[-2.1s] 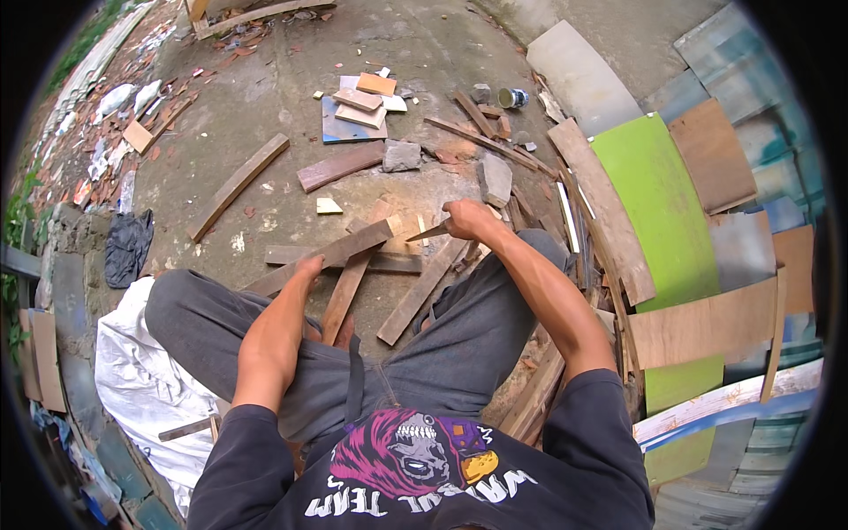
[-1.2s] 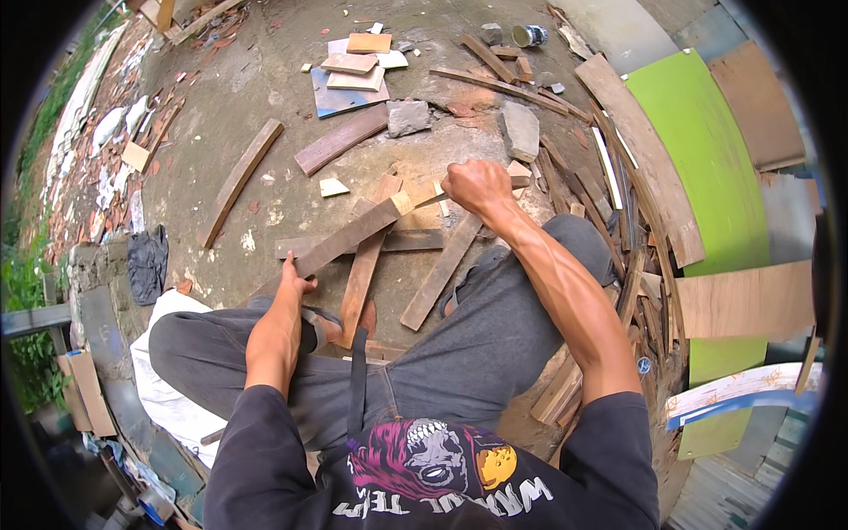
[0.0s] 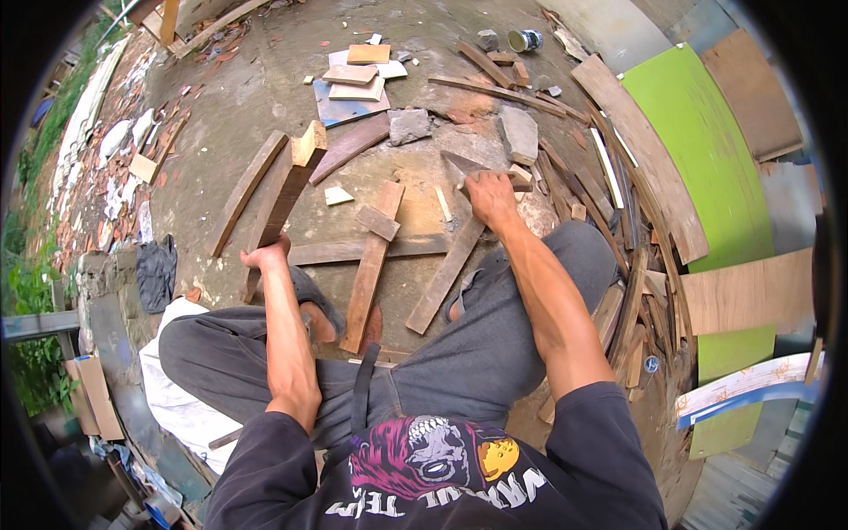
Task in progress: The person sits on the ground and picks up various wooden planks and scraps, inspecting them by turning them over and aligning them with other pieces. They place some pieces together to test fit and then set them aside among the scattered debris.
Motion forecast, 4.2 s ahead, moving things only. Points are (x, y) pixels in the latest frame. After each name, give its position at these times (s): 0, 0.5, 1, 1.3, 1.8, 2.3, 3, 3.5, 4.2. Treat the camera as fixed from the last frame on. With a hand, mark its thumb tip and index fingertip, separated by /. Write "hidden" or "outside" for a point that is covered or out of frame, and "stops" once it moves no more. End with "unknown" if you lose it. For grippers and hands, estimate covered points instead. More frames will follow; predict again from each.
long dark wooden beam with notched end: (278, 205) (317, 225) (316, 226) (312, 219) (312, 188) (329, 201) (337, 184) (288, 177) (292, 162)
hand saw with wooden handle: (469, 172) (453, 196) (427, 203) (402, 237) stops
left hand: (241, 251)/(253, 228) (265, 249)/(280, 231) (265, 251)/(280, 234) (260, 238)/(274, 226) (235, 187)/(259, 164) (215, 186)/(246, 153) (223, 185)/(254, 146) (235, 178)/(268, 154) (301, 154)/(306, 153)
right hand: (474, 191)/(471, 184) (451, 236)/(448, 218) (408, 238)/(420, 222) (397, 154)/(397, 157) (473, 241)/(505, 169) (527, 289)/(528, 275) (495, 275)/(543, 214) (475, 213)/(525, 165) (478, 229)/(486, 215)

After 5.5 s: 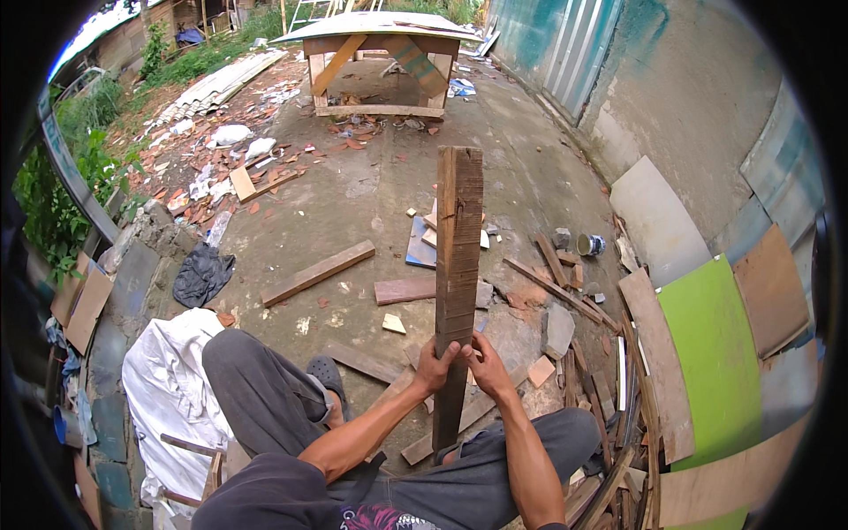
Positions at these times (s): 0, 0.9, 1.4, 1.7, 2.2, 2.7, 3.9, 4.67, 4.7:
long dark wooden beam with notched end: (456, 294) (489, 318) (477, 325) (479, 335) (495, 341) (499, 344) (469, 336) (457, 338) (464, 336)
left hand: (457, 343)/(458, 336) (456, 282)/(459, 272) (481, 290)/(475, 270) (487, 294)/(483, 279) (494, 301)/(498, 285) (502, 307)/(500, 285) (456, 287)/(455, 277) (438, 281)/(470, 264) (429, 275)/(472, 265)
right hand: (465, 344)/(466, 327) (472, 343)/(488, 339) (452, 361)/(468, 347) (456, 367)/(469, 357) (476, 377)/(483, 357) (480, 378)/(486, 358) (444, 373)/(475, 349) (430, 365)/(460, 335) (434, 364)/(459, 336)

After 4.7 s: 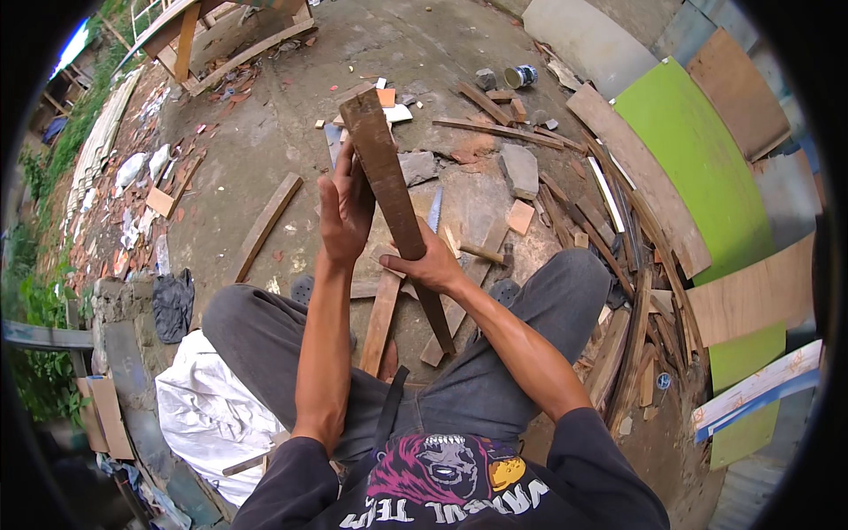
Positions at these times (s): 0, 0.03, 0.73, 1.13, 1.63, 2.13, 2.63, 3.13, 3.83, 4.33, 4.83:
long dark wooden beam with notched end: (400, 219) (406, 213) (576, 235) (562, 240) (549, 226) (534, 230) (518, 226) (496, 226) (490, 229) (511, 260) (512, 256)
left hand: (327, 173)/(365, 137) (315, 173)/(369, 136) (395, 232)/(409, 249) (419, 203)/(431, 214) (426, 192)/(433, 193) (405, 200)/(409, 218) (365, 198)/(386, 230) (343, 202)/(362, 223) (364, 229)/(361, 250) (312, 252)/(305, 253) (310, 237)/(302, 225)
right hand: (384, 261)/(404, 213) (387, 258)/(404, 216) (681, 237)/(658, 203) (685, 266)/(663, 237) (673, 269)/(651, 246) (658, 252)/(637, 236) (649, 236)/(626, 215) (630, 236)/(605, 222) (608, 217)/(573, 204) (614, 221)/(582, 213) (605, 211)/(575, 206)

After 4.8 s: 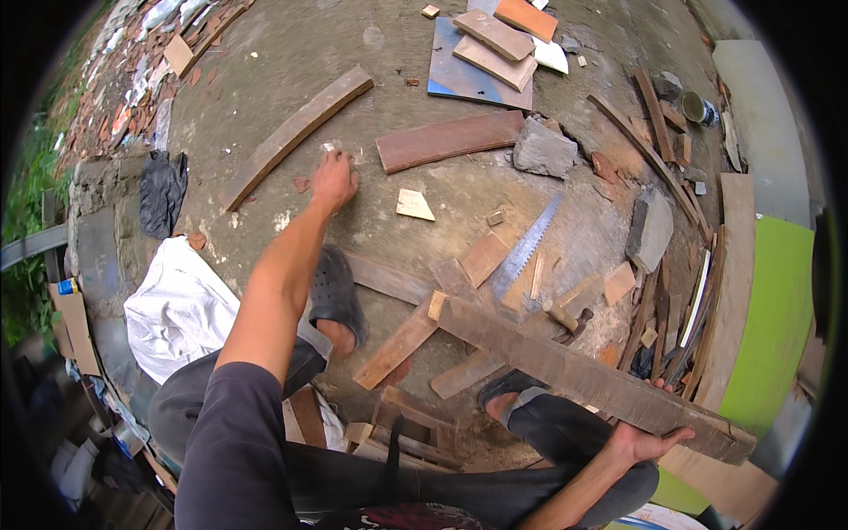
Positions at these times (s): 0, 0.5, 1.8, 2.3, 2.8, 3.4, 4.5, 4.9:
long dark wooden beam with notched end: (590, 378) (587, 386) (721, 379) (672, 345) (623, 298) (616, 276) (584, 275) (580, 253)
brown wooden beam with orange square end: (292, 131) (296, 131) (291, 183) (312, 256) (319, 273) (312, 362) (293, 395) (294, 362)
left hand: (354, 177)/(347, 154) (313, 139)/(295, 110) (326, 196)/(263, 158) (327, 252)/(277, 221) (330, 265)/(288, 223) (291, 350)/(288, 242) (275, 386)/(281, 283) (250, 341)/(268, 240)
right hand: (691, 433)/(678, 390) (693, 423)/(676, 382) (731, 506)/(761, 450) (723, 442)/(736, 377) (717, 401)/(728, 320) (716, 351)/(714, 329) (713, 347)/(698, 306) (722, 325)/(693, 271)

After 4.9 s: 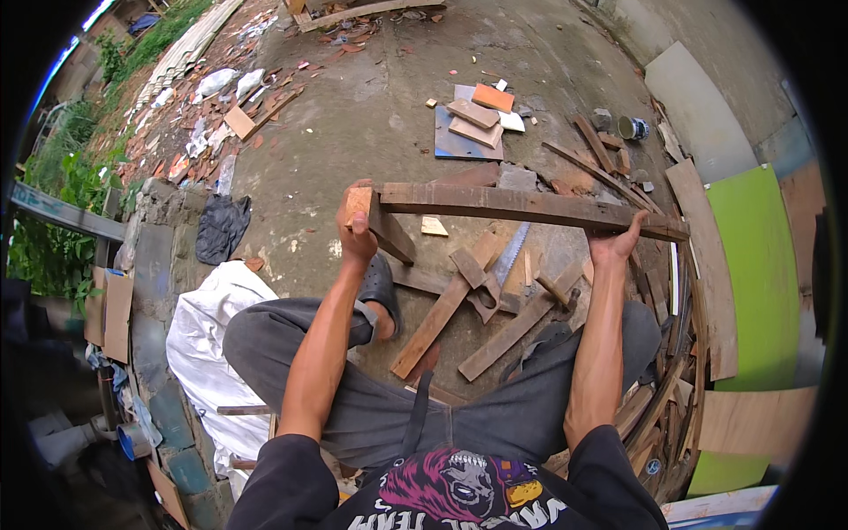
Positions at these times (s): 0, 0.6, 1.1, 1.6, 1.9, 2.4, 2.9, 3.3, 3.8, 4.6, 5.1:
long dark wooden beam with notched end: (537, 208) (520, 210) (529, 211) (527, 208) (532, 209) (532, 210) (526, 203) (530, 205) (532, 203) (520, 199) (522, 202)
brown wooden beam with orange square end: (383, 228) (377, 222) (364, 229) (372, 231) (374, 230) (378, 227) (372, 229) (382, 229) (382, 222) (371, 226) (372, 231)
left hand: (362, 211)/(368, 184) (362, 220)/(354, 195) (375, 238)/(364, 221) (402, 240)/(378, 211) (402, 239)/(383, 216) (404, 234)/(385, 212) (400, 236)/(382, 220) (411, 239)/(395, 225) (412, 234)/(396, 220) (392, 239)/(364, 203) (396, 245)/(372, 210)
right hand: (645, 210)/(617, 198) (615, 214)/(587, 199) (615, 202)/(588, 201) (606, 193)/(580, 188) (600, 193)/(576, 190) (590, 193)/(580, 192) (570, 191)/(568, 191) (562, 196)/(563, 193) (554, 197)/(556, 194) (538, 189)/(539, 188) (537, 192)/(540, 192)

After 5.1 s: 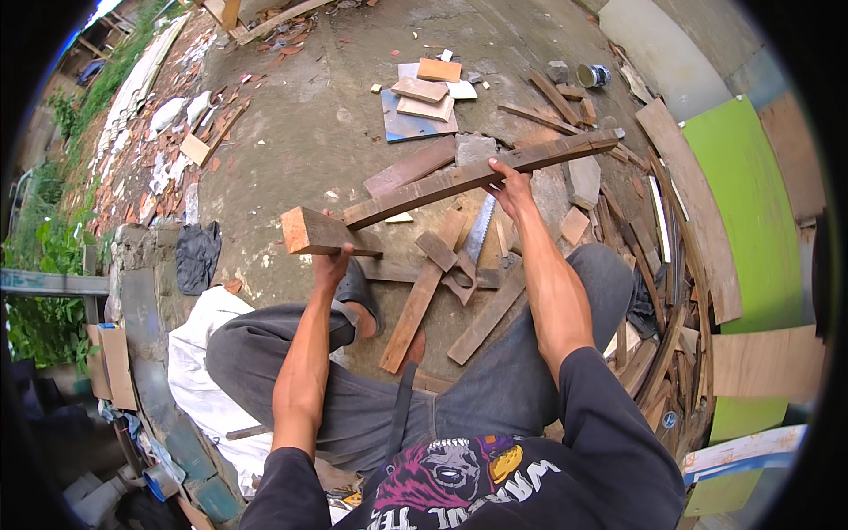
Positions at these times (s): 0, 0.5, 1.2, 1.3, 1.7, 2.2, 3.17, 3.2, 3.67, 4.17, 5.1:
brown wooden beam with orange square end: (329, 236) (325, 233) (328, 235) (328, 235) (328, 226) (329, 222) (328, 218) (329, 218) (326, 228) (325, 233) (329, 238)
left hand: (354, 245)/(326, 214) (360, 251)/(337, 214) (354, 259)/(338, 218) (355, 261)/(338, 219) (357, 255)/(338, 214) (357, 253)/(338, 214) (356, 247)/(340, 211) (356, 247)/(340, 211) (354, 254)/(336, 216) (355, 257)/(334, 216) (338, 233)/(318, 225)
right hand: (492, 161)/(498, 160) (490, 157)/(501, 154) (489, 159)/(510, 151) (489, 160)/(510, 151) (489, 160)/(512, 153) (489, 156)/(507, 152) (482, 157)/(506, 152) (482, 156)/(506, 151) (480, 153)/(502, 151) (491, 146)/(508, 153) (512, 140)/(506, 142)

